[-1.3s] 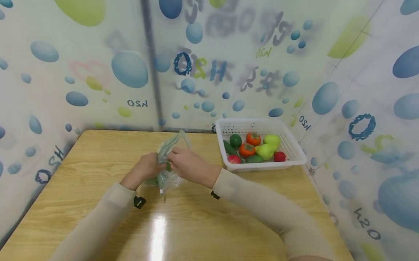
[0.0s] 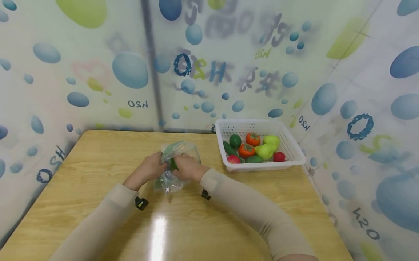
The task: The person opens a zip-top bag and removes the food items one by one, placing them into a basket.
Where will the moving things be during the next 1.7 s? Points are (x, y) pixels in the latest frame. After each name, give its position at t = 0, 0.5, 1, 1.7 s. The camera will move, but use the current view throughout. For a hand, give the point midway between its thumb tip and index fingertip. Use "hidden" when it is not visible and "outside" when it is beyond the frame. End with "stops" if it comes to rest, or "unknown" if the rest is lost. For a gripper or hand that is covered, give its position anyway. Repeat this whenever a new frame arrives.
long green chili pepper: (172, 165) (174, 163) (177, 160) (208, 137)
right hand: (170, 169) (173, 162) (175, 161) (210, 136)

